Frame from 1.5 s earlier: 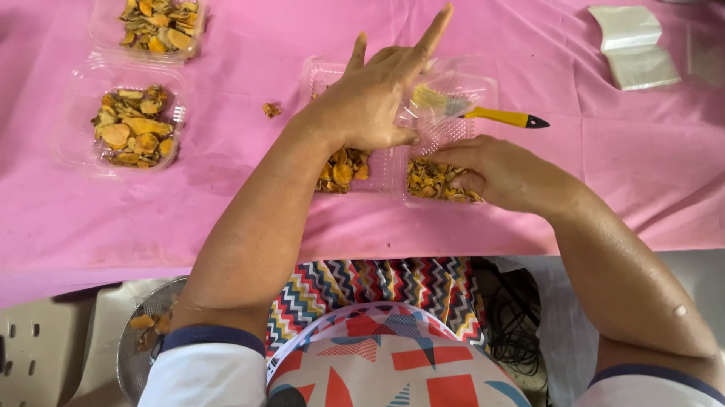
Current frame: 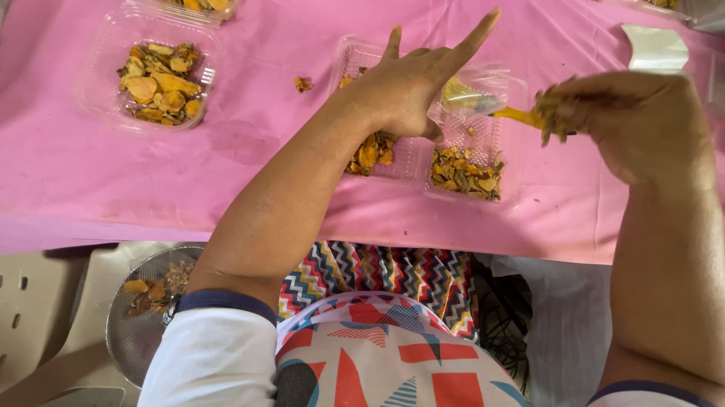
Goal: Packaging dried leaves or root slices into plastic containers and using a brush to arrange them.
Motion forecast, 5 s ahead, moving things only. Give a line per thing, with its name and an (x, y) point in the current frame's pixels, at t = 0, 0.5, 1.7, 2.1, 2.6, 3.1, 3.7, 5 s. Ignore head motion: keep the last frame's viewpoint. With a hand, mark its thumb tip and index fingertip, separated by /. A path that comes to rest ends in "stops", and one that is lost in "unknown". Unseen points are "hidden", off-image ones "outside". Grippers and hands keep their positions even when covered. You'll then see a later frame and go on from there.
small clear plastic bag: (467, 95) (469, 93) (476, 73) (478, 62) (468, 65) (449, 58) (461, 63) (470, 84)
pinch of dried root slices: (552, 115) (514, 100) (478, 84) (480, 72) (464, 76) (430, 75) (429, 75) hidden
pinch of dried root slices: hidden hidden hidden hidden hidden hidden (453, 168) (540, 101)
left hand: (438, 150)/(491, 19) (457, 145)/(495, 7) (487, 126)/outside (485, 83)/(492, 32) (475, 118)/(497, 25) (459, 117)/(479, 8) (453, 128)/(478, 3) (443, 135)/(475, 39)
right hand: (553, 112)/(558, 91) (526, 99)/(517, 82) (509, 32)/(509, 37) (511, 5)/(515, 36) unknown

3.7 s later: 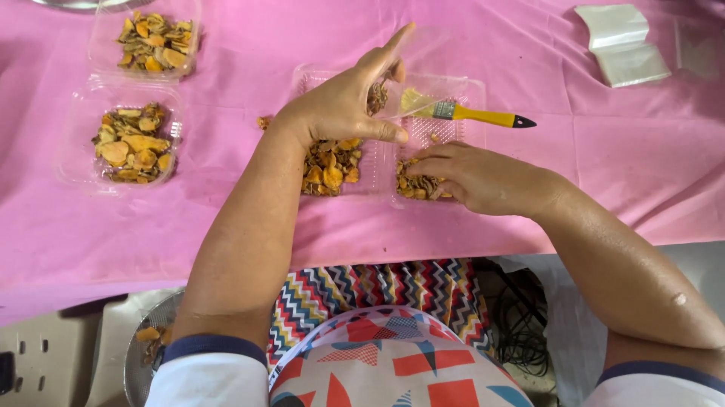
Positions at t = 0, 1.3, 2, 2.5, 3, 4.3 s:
small clear plastic bag: (406, 81) (422, 98) (417, 99) (421, 95) (397, 65) (380, 89)
pinch of dried root slices: (424, 179) (488, 105) (459, 100) (415, 102) hidden hidden
left hand: (411, 143)/(410, 24) (406, 150)/(418, 55) (417, 141)/(411, 24) (420, 141)/(417, 29) (413, 87)/(392, 54) (412, 87)/(368, 106)
right hand: (449, 186)/(404, 172) (496, 120)/(486, 89) (469, 101)/(462, 76) (435, 82)/(418, 70) (528, 43)/(509, 64) (416, 199)/(400, 194)

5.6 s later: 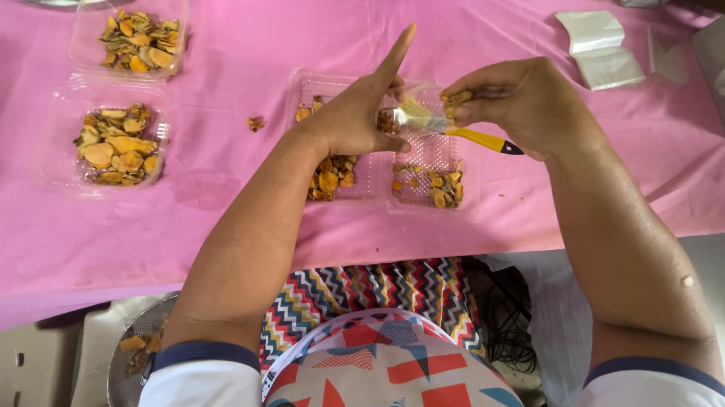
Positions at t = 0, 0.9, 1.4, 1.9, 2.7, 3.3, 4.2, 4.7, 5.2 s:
small clear plastic bag: (410, 111) (401, 89) (388, 88) (409, 72) (400, 89) (404, 82) (395, 98) (395, 101) (402, 101)
pinch of dried root slices: (455, 105) (412, 85) hidden hidden hidden hidden hidden hidden hidden
left hand: (410, 153)/(408, 28) (411, 112)/(388, 1) (383, 106)/(395, 23) (381, 56)/(404, 38) (427, 133)/(386, 14) (415, 127)/(396, 56) (403, 140)/(391, 85) (408, 147)/(389, 51) (405, 147)/(394, 41)
right hand: (454, 116)/(449, 93) (432, 37)/(431, 46) (414, 25)/(399, 31) (409, 56)/(412, 62) (406, 38)/(428, 60) (441, 53)/(444, 68) (415, 192)/(401, 184) (400, 200)/(398, 196) (465, 194)/(419, 192)

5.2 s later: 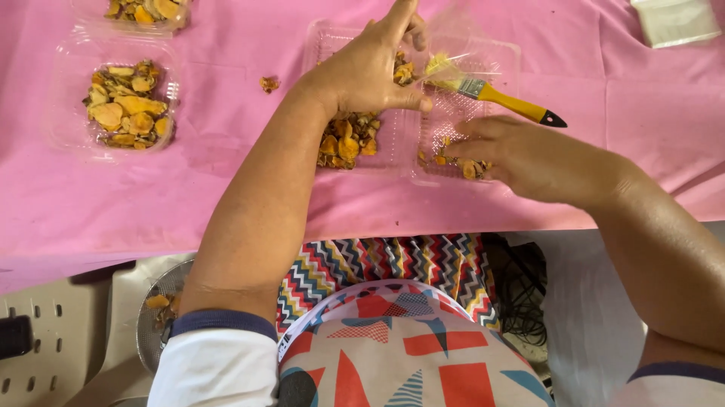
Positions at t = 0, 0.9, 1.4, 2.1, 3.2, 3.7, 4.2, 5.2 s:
small clear plastic bag: (433, 57) (437, 57) (441, 51) (417, 45) (417, 48) (420, 42) (427, 46) (412, 44)
pinch of dried root slices: (469, 167) (503, 97) (483, 21) (420, 59) (420, 63) (422, 65) hidden hidden
pinch of dried root slices: hidden hidden hidden (446, 157) (446, 157) (442, 149) (472, 28) hidden
left hand: (433, 110)/outside (417, 104)/outside (403, 104)/outside (424, 70)/outside (400, 75)/(421, 21) (411, 80)/outside (402, 80)/outside (414, 86)/outside
right hand: (496, 164)/(445, 161) (509, 114)/(501, 87) (490, 47)/(485, 18) (577, 31)/(542, 15) (453, 161)/(430, 145) (456, 153)/(444, 154) (480, 31)/(477, 18) (465, 6)/(445, 12)

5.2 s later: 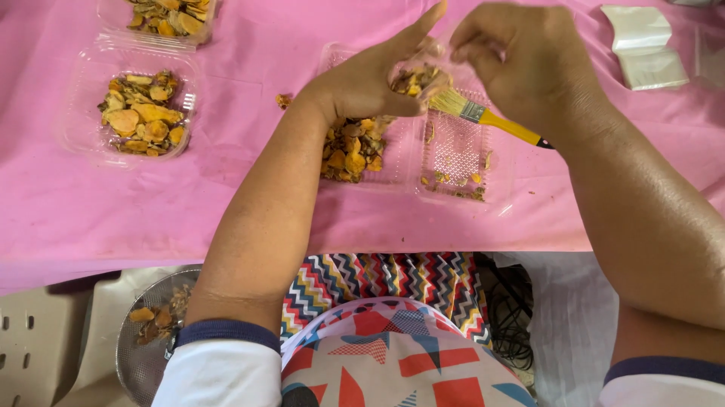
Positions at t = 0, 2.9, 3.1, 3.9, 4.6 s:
small clear plastic bag: (421, 75) (423, 45) (429, 41) (425, 63) (428, 71)
left hand: (420, 113)/(438, 2) (432, 36)/(419, 20) (426, 25)/(423, 23) (435, 53)/(422, 52) (430, 60)/(420, 66)

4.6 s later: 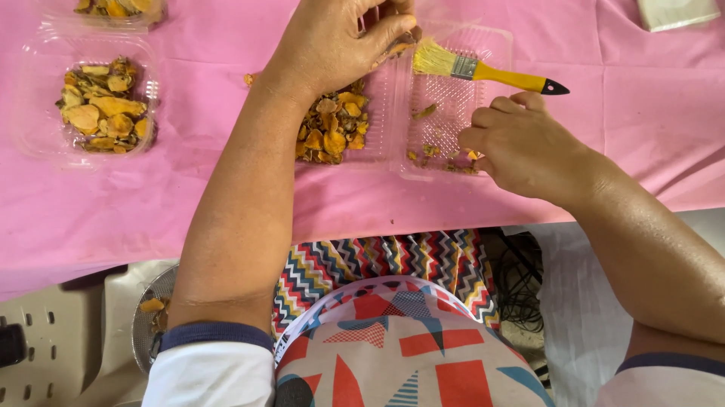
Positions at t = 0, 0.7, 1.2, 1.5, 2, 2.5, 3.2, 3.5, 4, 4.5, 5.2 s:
small clear plastic bag: (408, 36) (409, 34) (416, 30) (409, 22) (410, 30) (408, 35) (384, 51) (386, 52) (383, 51) (393, 47) (385, 51)
left hand: (409, 23)/(398, 31) (409, 32)/(405, 39) (409, 33)/(409, 34) (410, 35)/(411, 36) (397, 38)/(405, 35) (399, 38)/(402, 33) (391, 39)/(401, 36) (390, 39)/(402, 35) (394, 39)/(399, 31) (389, 40)/(401, 34) (382, 36)/(393, 32)
right hand: (486, 162)/(471, 153) (438, 154)/(419, 134) (420, 162)/(411, 159) (433, 143)/(432, 146) outside outside (485, 150)/(487, 155) (473, 152)/(453, 148) (454, 161)/(450, 166) (463, 10)/outside (499, 130)/(495, 142)

